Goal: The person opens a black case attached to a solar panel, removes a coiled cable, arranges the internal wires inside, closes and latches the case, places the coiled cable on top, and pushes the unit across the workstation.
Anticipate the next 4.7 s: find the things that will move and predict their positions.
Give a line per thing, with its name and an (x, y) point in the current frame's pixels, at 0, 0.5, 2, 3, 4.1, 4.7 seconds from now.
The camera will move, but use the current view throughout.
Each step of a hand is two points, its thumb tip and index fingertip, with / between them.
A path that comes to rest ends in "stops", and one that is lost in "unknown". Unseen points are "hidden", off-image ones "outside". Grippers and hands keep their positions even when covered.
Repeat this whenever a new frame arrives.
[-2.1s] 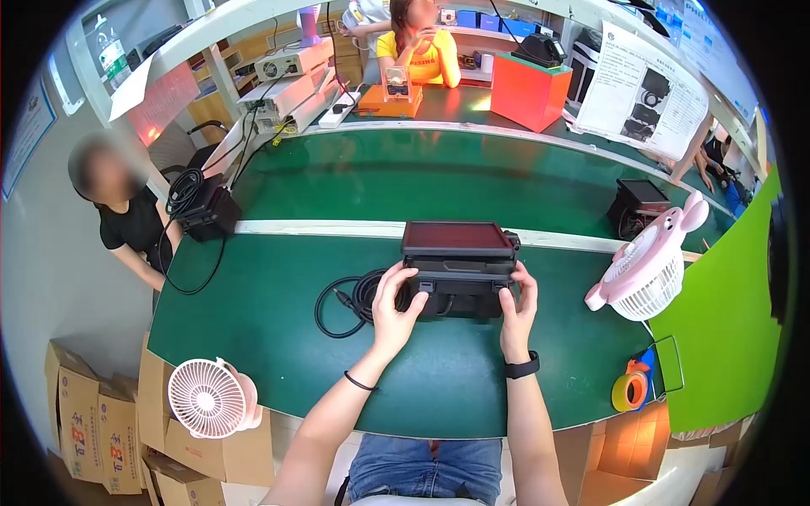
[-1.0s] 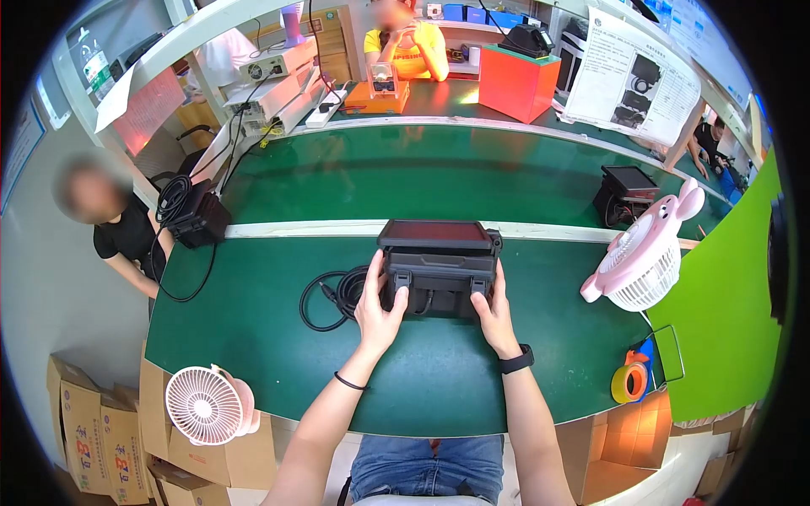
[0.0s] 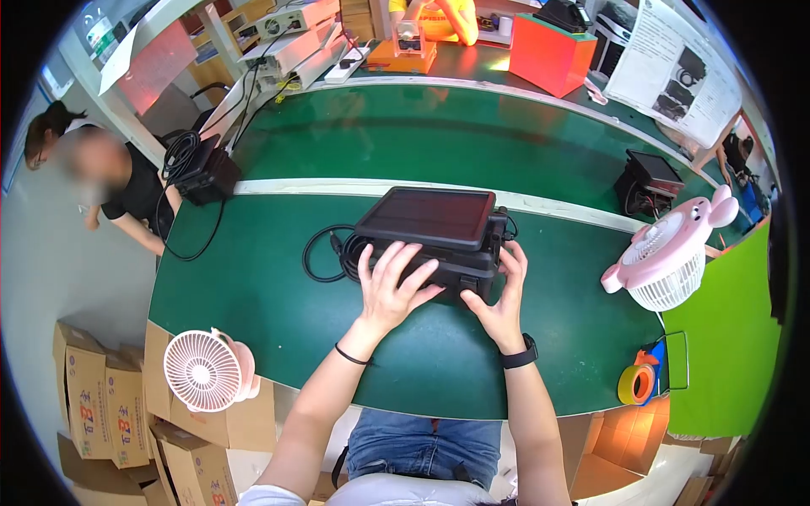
black case with solar panel: (430, 240) (418, 249) (470, 243) (473, 241) (441, 260) (461, 252)
left hand: (437, 286)/(429, 261) (435, 298)/(440, 293) (361, 240)/(349, 224) (332, 237)/(293, 226) (394, 267)/(383, 212) (445, 304)/(408, 235)
right hand: (459, 294)/(499, 247) (476, 303)/(494, 263) (539, 255)/(538, 246) (543, 255)/(540, 246) (515, 269)/(517, 260) (528, 310)/(554, 277)

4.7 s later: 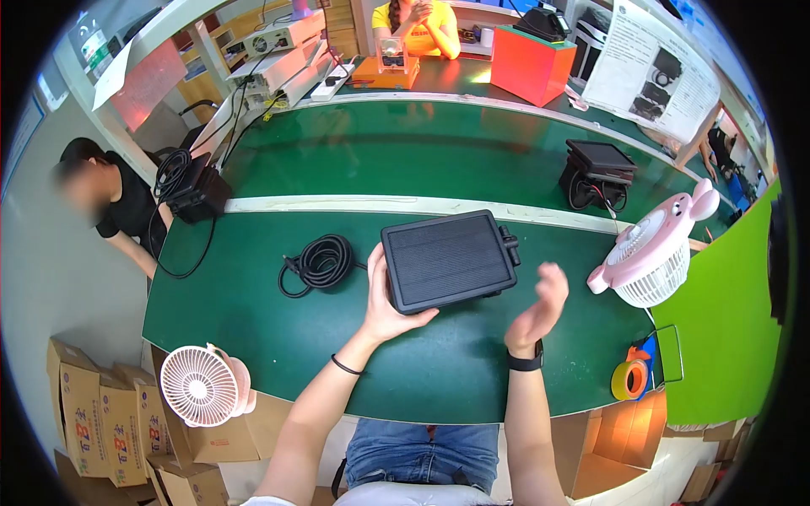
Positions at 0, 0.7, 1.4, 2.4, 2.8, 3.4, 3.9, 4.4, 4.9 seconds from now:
black case with solar panel: (447, 262) (471, 282) (456, 277) (428, 252) (306, 244) (305, 259) (356, 207) (241, 236) (226, 245)
coiled black cable: (320, 263) (320, 263) (320, 263) (320, 263) (312, 262) (300, 260) (291, 259) (223, 302) (214, 312)
left hand: (434, 312)/(396, 247) (463, 338)/(448, 314) (444, 318)/(400, 237) (413, 299)/(394, 249) (316, 253)/(350, 227) (319, 249)/(361, 231) (347, 247)/(329, 232) (271, 250)/(217, 281) (255, 267)/(212, 295)
right hand: (514, 313)/(537, 280) (594, 294)/(592, 271) (489, 338)/(520, 294) (535, 281)/(542, 260) (516, 276)/(523, 261) (508, 274)/(514, 261) (513, 274)/(519, 261) (511, 274)/(518, 261) (503, 272)/(506, 261)

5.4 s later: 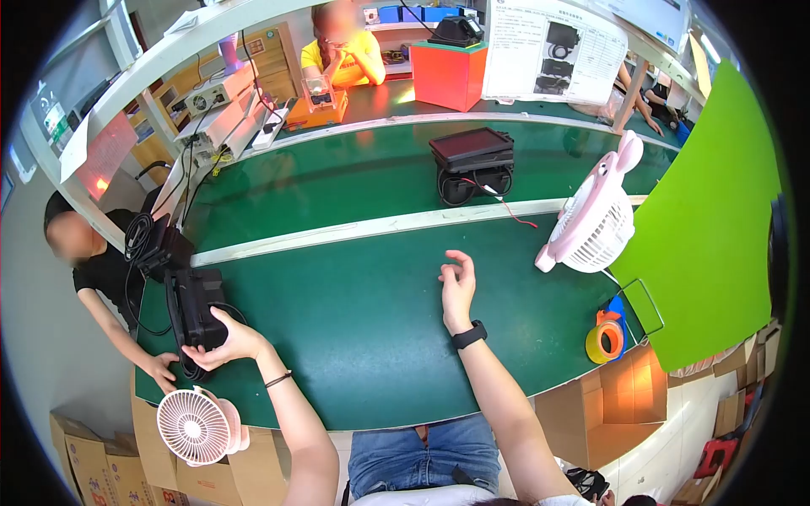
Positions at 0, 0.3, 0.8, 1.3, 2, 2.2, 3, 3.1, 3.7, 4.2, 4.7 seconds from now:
black case with solar panel: (199, 307) (135, 331) stops
black case with solar panel: (473, 166) (473, 166) (462, 169) (388, 254) (333, 304) (329, 307) (341, 285) (342, 286) (367, 286) (399, 261) (409, 254)
coiled black cable: (194, 366) (108, 326) stops
coiled black cable: (463, 188) (463, 188) (445, 195) (362, 281) (341, 335) (339, 329) (369, 317) (369, 317) (371, 319) (362, 292) (270, 268)
red wire with white fuse holder: (492, 192) (492, 192) (507, 237) (388, 282) (391, 358) stops
left hand: (211, 311)/(186, 346) (314, 288)/(316, 288) (364, 299)/(370, 290) (343, 286)/(320, 262) (337, 305)/(315, 281) (340, 304)/(313, 277) (350, 311)/(347, 292) (359, 316)/(355, 294) (368, 347)/(366, 312) (364, 327)/(353, 311) (286, 283)/(254, 275)
right hand: (445, 267)/(448, 252) (464, 217)/(478, 195) (461, 198)/(471, 204) (392, 264)/(403, 271) (391, 351)/(385, 336) (398, 341)/(392, 334) (413, 299)/(415, 251) (413, 292)/(415, 252) (424, 289)/(434, 247) (447, 276)/(470, 235) (458, 278)/(483, 231)

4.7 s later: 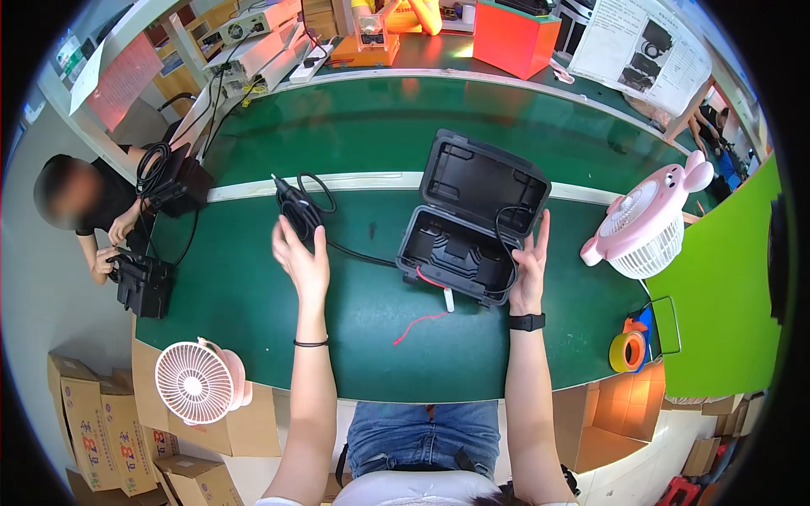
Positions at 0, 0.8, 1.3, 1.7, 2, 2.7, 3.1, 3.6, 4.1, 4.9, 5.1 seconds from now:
black case with solar panel: (472, 221) (466, 227) (456, 230) (454, 230) (447, 232) (434, 237) (455, 225) (455, 226) (453, 235) (429, 238) (429, 236)
coiled black cable: (300, 211) (318, 222) stops
red wire with white fuse holder: (448, 300) (431, 266) (396, 272) (435, 275) (439, 265) (389, 286) (389, 286) (436, 271) (443, 272) hidden hidden
left hand: (317, 231)/(281, 218) (430, 299)/(457, 294) (400, 271)/(410, 256) (420, 288)/(416, 278) (430, 281)/(418, 261) (446, 306)/(468, 287) (429, 297)/(414, 300) (427, 285)/(432, 259) (433, 304)/(418, 270) (428, 286)/(413, 257) (408, 284)/(395, 265)
right hand: (514, 256)/(544, 211) (515, 241)/(528, 213) (503, 259)/(529, 207) (502, 260)/(527, 205) (486, 262)/(523, 207) (479, 266)/(515, 206) (495, 259)/(531, 203) (494, 260)/(526, 203) (504, 258)/(522, 220) (478, 271)/(504, 220) (480, 262)/(503, 215)

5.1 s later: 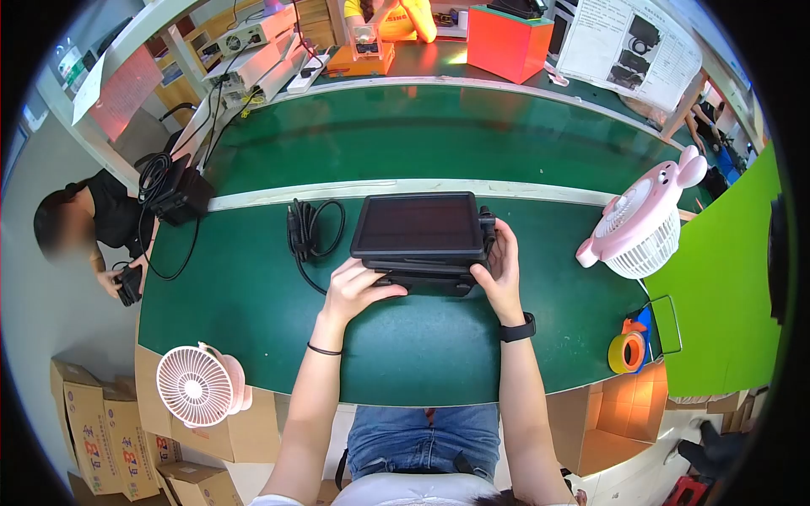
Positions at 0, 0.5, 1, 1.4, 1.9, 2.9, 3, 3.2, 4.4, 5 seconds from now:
black case with solar panel: (420, 242) (419, 238) (422, 233) (421, 232) (422, 229) (427, 232) (429, 232) (430, 232) (404, 238) (397, 240)
left hand: (401, 289)/(387, 270) (395, 272)/(368, 258) (383, 266)/(367, 262) (382, 261)/(370, 242) (378, 250)/(359, 224) (387, 255)/(369, 225) (389, 255)/(370, 225) (391, 256)/(370, 226) (416, 283)/(418, 263) (405, 287)/(413, 271)
right hand: (471, 266)/(494, 219) (473, 260)/(494, 213) (473, 252)/(488, 219) (476, 251)/(488, 221) (483, 260)/(469, 257) (472, 262)/(476, 249) (472, 259)/(484, 235) (471, 257)/(498, 219) (436, 289)/(469, 242) (438, 290)/(466, 243)

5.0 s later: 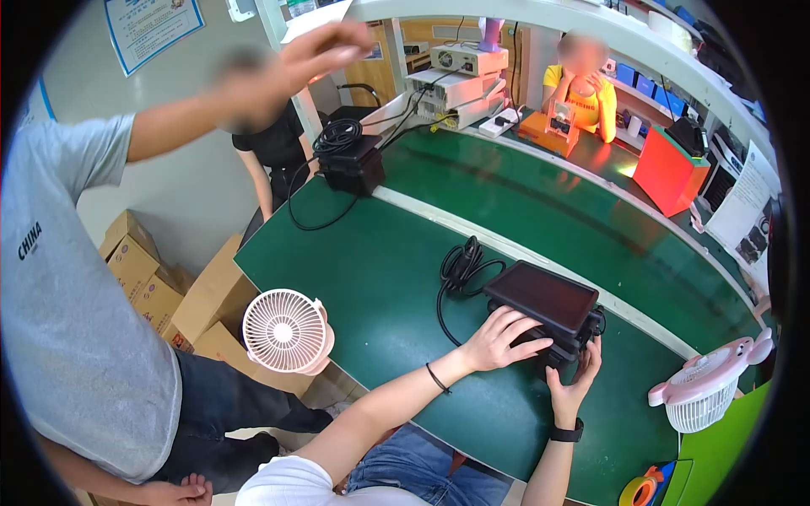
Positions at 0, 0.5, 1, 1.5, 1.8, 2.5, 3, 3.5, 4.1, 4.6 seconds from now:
left hand: (531, 352)/(549, 343) (515, 352)/(522, 338) (492, 285)/(508, 278) (496, 293)/(503, 289) stops
right hand: (549, 367)/(590, 340) (583, 359)/(599, 338) (590, 353)/(602, 346) (594, 347)/(589, 332) stops

